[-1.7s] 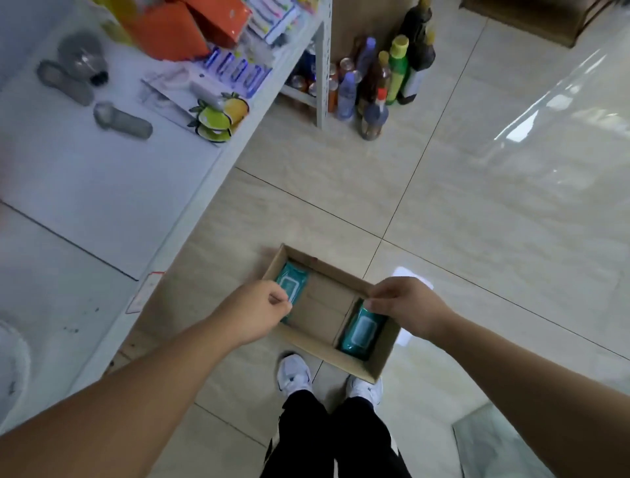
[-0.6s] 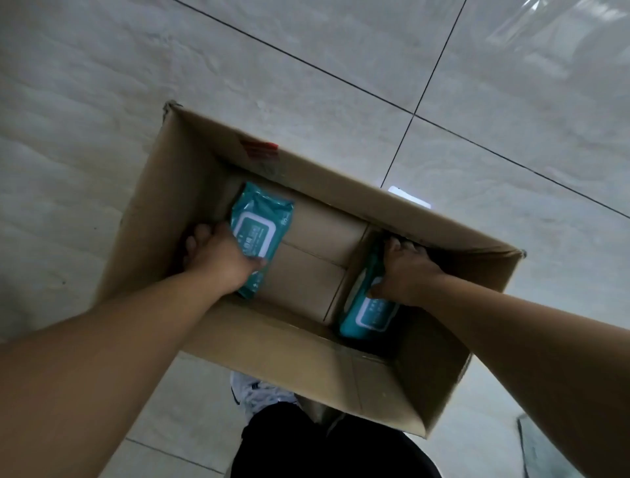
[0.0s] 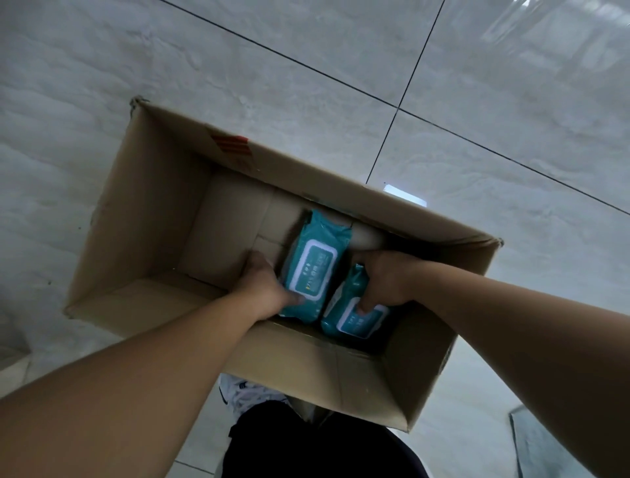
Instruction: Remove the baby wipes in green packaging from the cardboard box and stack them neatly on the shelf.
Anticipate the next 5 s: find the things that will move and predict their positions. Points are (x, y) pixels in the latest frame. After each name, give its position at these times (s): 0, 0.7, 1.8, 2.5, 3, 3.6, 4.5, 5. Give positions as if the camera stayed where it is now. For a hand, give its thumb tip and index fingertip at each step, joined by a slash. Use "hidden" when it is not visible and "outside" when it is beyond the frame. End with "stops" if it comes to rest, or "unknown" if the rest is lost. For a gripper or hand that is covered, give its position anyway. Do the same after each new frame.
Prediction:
green baby wipes pack: (315, 267) (282, 286) hidden hidden hidden hidden hidden hidden
green baby wipes pack: (356, 309) (357, 341) hidden hidden hidden hidden hidden hidden
left hand: (307, 301)/(276, 269) (277, 311)/(262, 281) unknown
right hand: (357, 313)/(348, 268) (385, 355)/(373, 309) unknown

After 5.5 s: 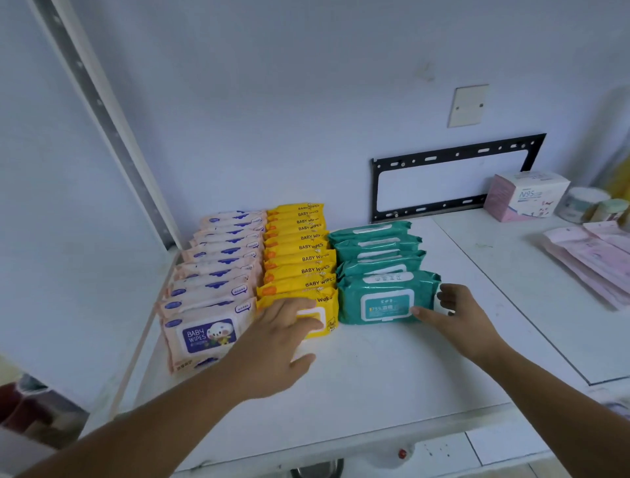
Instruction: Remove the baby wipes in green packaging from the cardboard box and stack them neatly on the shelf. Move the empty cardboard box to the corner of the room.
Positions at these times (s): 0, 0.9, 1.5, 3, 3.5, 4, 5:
left hand: (315, 355)/(320, 326) (550, 463)/(544, 436) outside outside outside outside outside
right hand: (412, 308)/(440, 286) outside outside outside outside outside unknown

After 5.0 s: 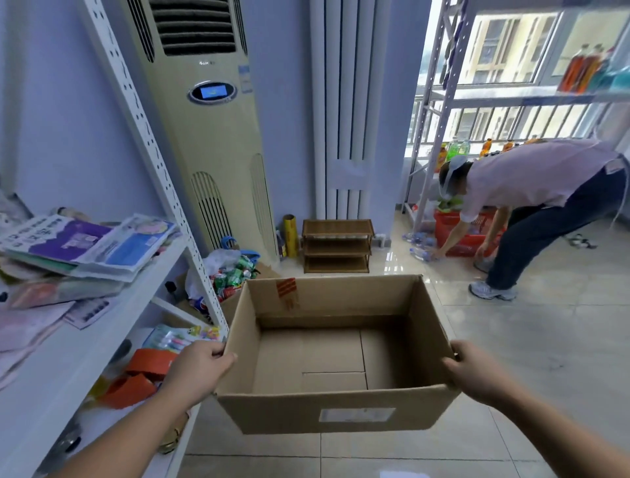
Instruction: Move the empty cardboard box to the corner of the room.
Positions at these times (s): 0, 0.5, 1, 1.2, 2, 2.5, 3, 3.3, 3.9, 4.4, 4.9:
open brown cardboard box: (337, 353) (322, 284) (346, 240) (349, 223) (349, 180) (357, 171) (349, 181) (345, 188) (342, 205) stops
left hand: (235, 355)/(224, 372) (243, 280)/(233, 294) (281, 240)/(272, 251) (285, 227)/(275, 233) (304, 182)/(298, 179) (317, 174)/(314, 171) (315, 183)/(315, 185) (314, 189)/(313, 191) (313, 206)/(314, 208) stops
right hand: (442, 363)/(441, 369) (409, 293)/(409, 300) (415, 240)/(415, 247) (414, 224)/(415, 229) (399, 182)/(399, 182) (399, 174)/(399, 176) (387, 183)/(387, 184) (380, 190)/(379, 190) (373, 206)/(370, 207) stops

